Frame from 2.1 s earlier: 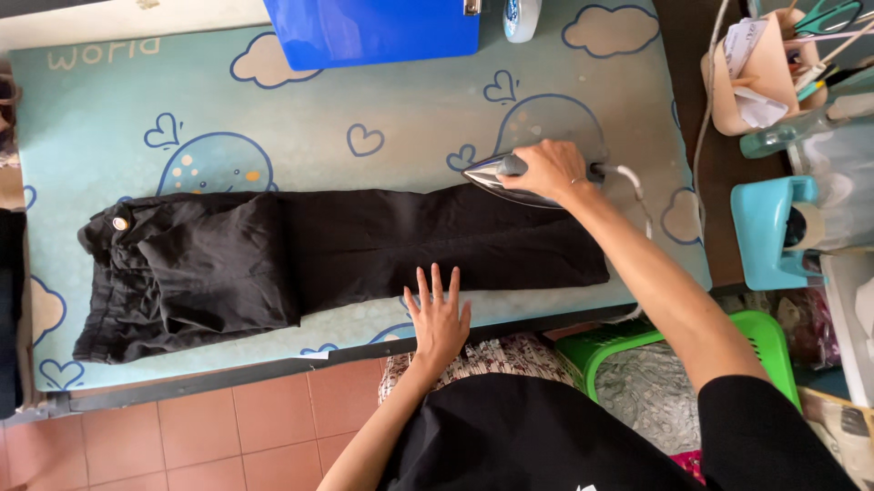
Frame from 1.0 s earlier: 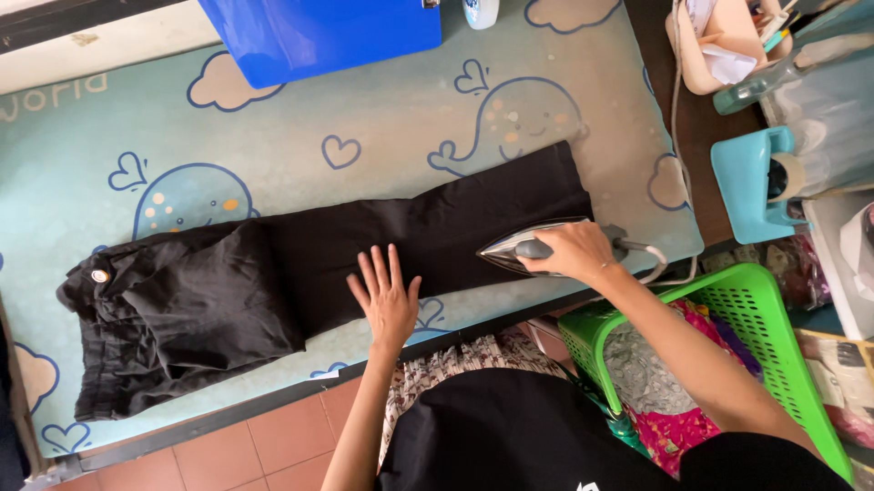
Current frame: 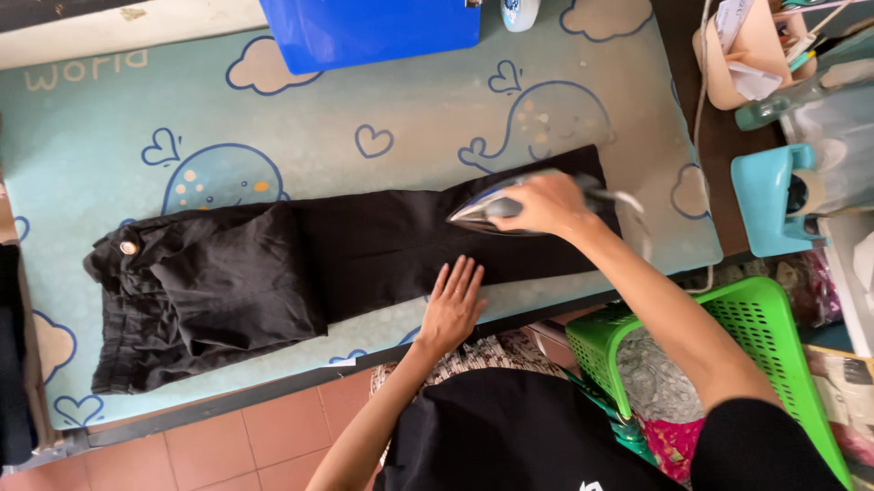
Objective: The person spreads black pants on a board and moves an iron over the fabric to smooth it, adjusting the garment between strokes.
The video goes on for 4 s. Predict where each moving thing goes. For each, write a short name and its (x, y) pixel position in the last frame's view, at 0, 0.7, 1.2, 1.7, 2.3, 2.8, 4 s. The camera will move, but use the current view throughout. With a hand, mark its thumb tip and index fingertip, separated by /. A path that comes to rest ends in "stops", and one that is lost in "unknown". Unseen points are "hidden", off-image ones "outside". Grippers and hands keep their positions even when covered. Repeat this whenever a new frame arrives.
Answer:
clothes iron: (516, 206) (518, 182) (568, 166) (493, 205) (465, 192) (570, 224) (530, 227)
left hand: (488, 298)/(483, 266) (491, 307)/(486, 270) (491, 303)/(482, 263) (490, 311)/(481, 277) (484, 309)/(477, 290) (476, 268)/(461, 235) (472, 287)/(459, 255)
right hand: (491, 224)/(504, 205) (501, 200)/(513, 176) (552, 179)/(566, 159) (475, 218)/(494, 204) (440, 198)/(466, 187) (557, 207)/(585, 219) (504, 219)/(531, 218)

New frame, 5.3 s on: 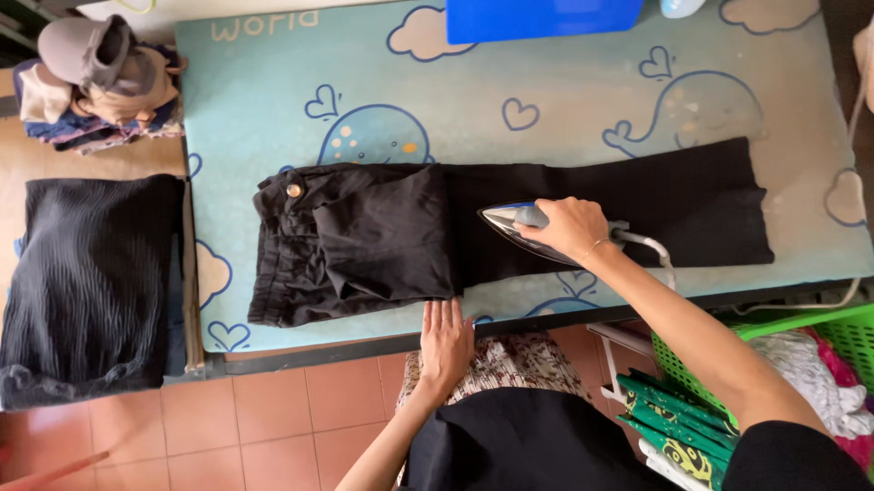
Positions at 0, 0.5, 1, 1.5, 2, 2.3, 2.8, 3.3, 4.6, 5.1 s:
clothes iron: (539, 229) (526, 206) (510, 194) (482, 227) (450, 210) (449, 202) (392, 181) (352, 171) (331, 179) (403, 199)
black pants: (498, 226) (498, 226) (492, 230) (493, 222) (490, 222) (495, 228) (481, 223) (476, 216) (503, 226) (506, 224)
left hand: (472, 318)/(456, 300) (474, 305)/(457, 314) (447, 188)/(445, 177) (389, 257)/(370, 207) (377, 232)/(370, 236) (359, 190)/(357, 190) (335, 191)/(330, 186) (285, 206)/(270, 194) (267, 196)/(259, 197) (257, 191)/(251, 192)
right hand: (519, 231)/(541, 217) (502, 199)/(534, 196) (482, 191)/(509, 185) (450, 222)/(481, 220) (425, 203)/(459, 206) (421, 197)/(457, 198) (362, 181)/(402, 179) (325, 185)/(357, 177) (303, 194)/(337, 182) (374, 197)/(414, 198)

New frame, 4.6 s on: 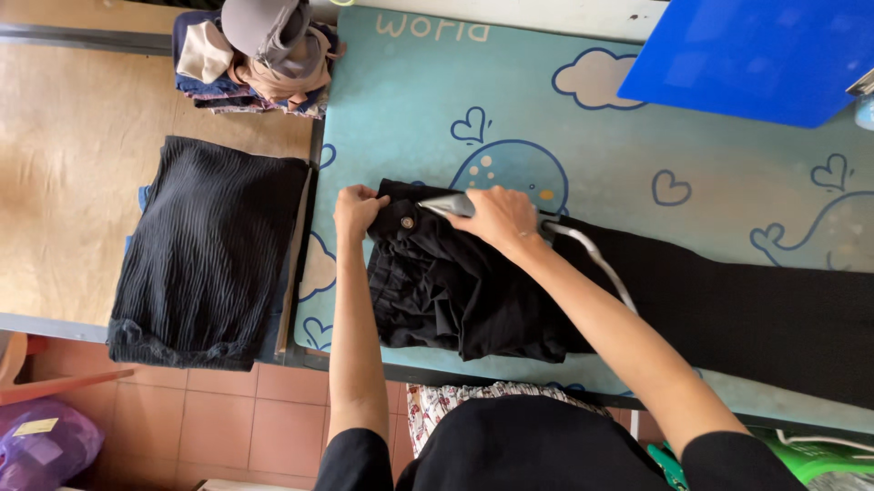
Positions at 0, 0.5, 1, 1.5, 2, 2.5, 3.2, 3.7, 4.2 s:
clothes iron: (474, 213) (545, 255) (609, 290) (667, 319) (566, 320) (568, 319) (506, 340) (535, 348) (503, 346)
left hand: (387, 201)/(377, 197) (383, 196)/(375, 194) (581, 324)/(580, 313) (533, 327)/(550, 327) (501, 245)/(526, 237) (501, 284)/(500, 265) (490, 303)/(473, 251) (462, 286)/(460, 252) (461, 286)/(456, 250)
right hand: (445, 223)/(476, 215) (518, 246)/(552, 254) (591, 269)/(621, 288) (640, 324)/(665, 314) (537, 344)/(554, 323) (531, 339)/(550, 318) (465, 358)/(483, 337) (507, 370)/(529, 351) (469, 369)/(497, 350)

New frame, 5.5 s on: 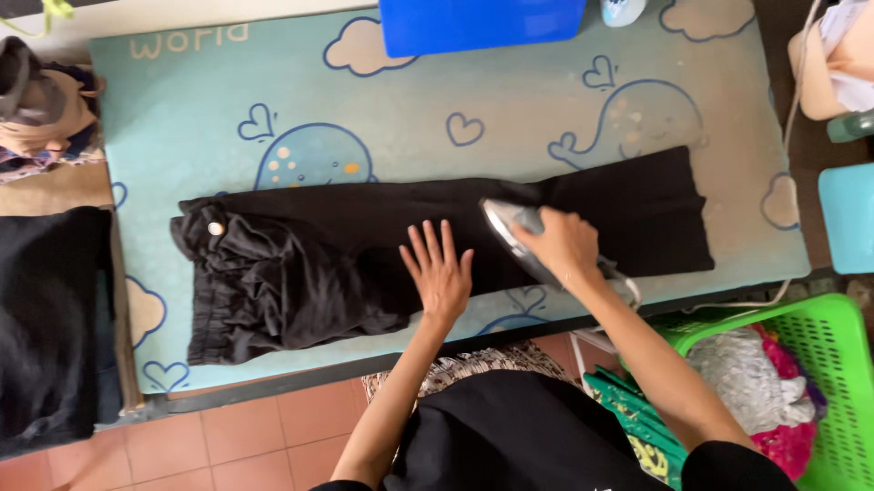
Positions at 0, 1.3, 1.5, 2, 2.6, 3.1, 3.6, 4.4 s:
clothes iron: (529, 241) (612, 216) (621, 225) (724, 172) (666, 187) (753, 118) stops
left hand: (472, 251)/(445, 222) (543, 233)/(523, 198) (548, 233)/(528, 197) (581, 256)/(582, 217) (578, 252)/(561, 205) (574, 255)/(565, 208) (479, 264)/(477, 245) (287, 287)/(264, 272)
right hand: (510, 229)/(543, 233) (615, 190)/(639, 205) (625, 201)/(647, 218) (740, 144)/(765, 163) (665, 198)/(675, 180) (800, 125)/(772, 133) (648, 197)/(670, 177) (383, 223)/(391, 214)

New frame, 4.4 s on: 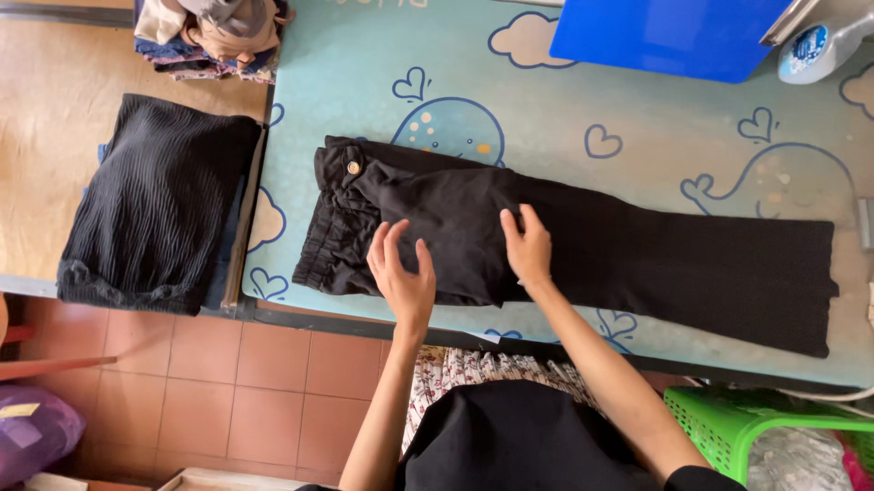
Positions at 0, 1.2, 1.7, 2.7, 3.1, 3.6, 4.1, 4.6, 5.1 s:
black pants: (553, 245) (568, 248) (562, 254) (579, 255) (598, 257) (564, 251) (556, 250) (533, 247) (533, 247)
left hand: (417, 243)/(404, 224) (550, 262)/(534, 226) (536, 257)/(514, 236) (682, 325)/(719, 298) (707, 320)/(746, 308) (718, 314)/(731, 309) (739, 313)/(748, 309) (747, 290)/(753, 239) (777, 346)/(804, 314)
right hand: (505, 213)/(512, 207) (661, 251)/(672, 232) (585, 248)/(607, 213) (819, 324)/(859, 313) (833, 269)/(833, 259) (814, 227)/(813, 226) (790, 243)/(787, 232) (797, 263)/(818, 237) (868, 278)/outside

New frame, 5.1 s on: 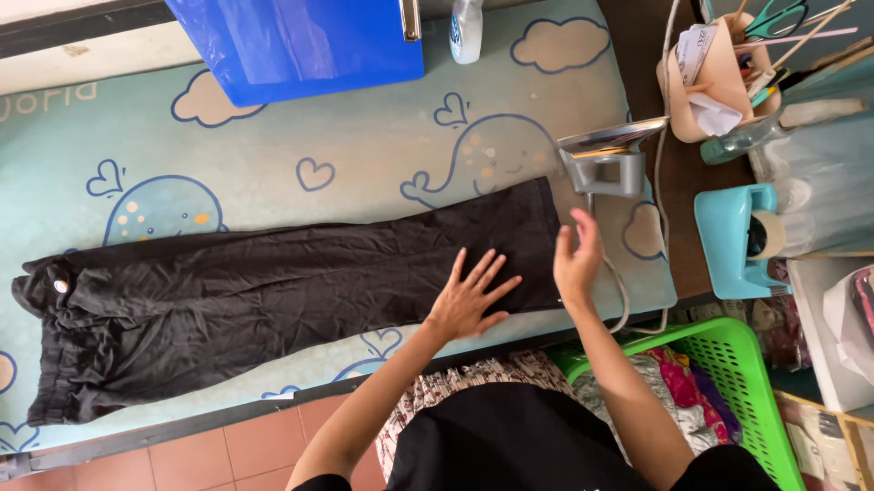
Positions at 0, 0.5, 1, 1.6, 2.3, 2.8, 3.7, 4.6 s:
clothes iron: (608, 160) (603, 144) (444, 265) (471, 226) (477, 216) (489, 229) (495, 288) (426, 273)
left hand: (510, 317)/(522, 279) (476, 297)/(472, 263) (369, 256)/(352, 225) (355, 253)/(346, 225) (357, 253)/(348, 226) (360, 252)/(348, 225) (380, 275)/(372, 248) (368, 282)/(359, 253)
right hand: (566, 226)/(574, 210) (594, 161)/(623, 157) (420, 248)/(450, 250) (440, 241)/(468, 228) (451, 241)/(470, 219) (460, 253)/(485, 235) (474, 278)/(506, 279) (409, 254)/(437, 264)

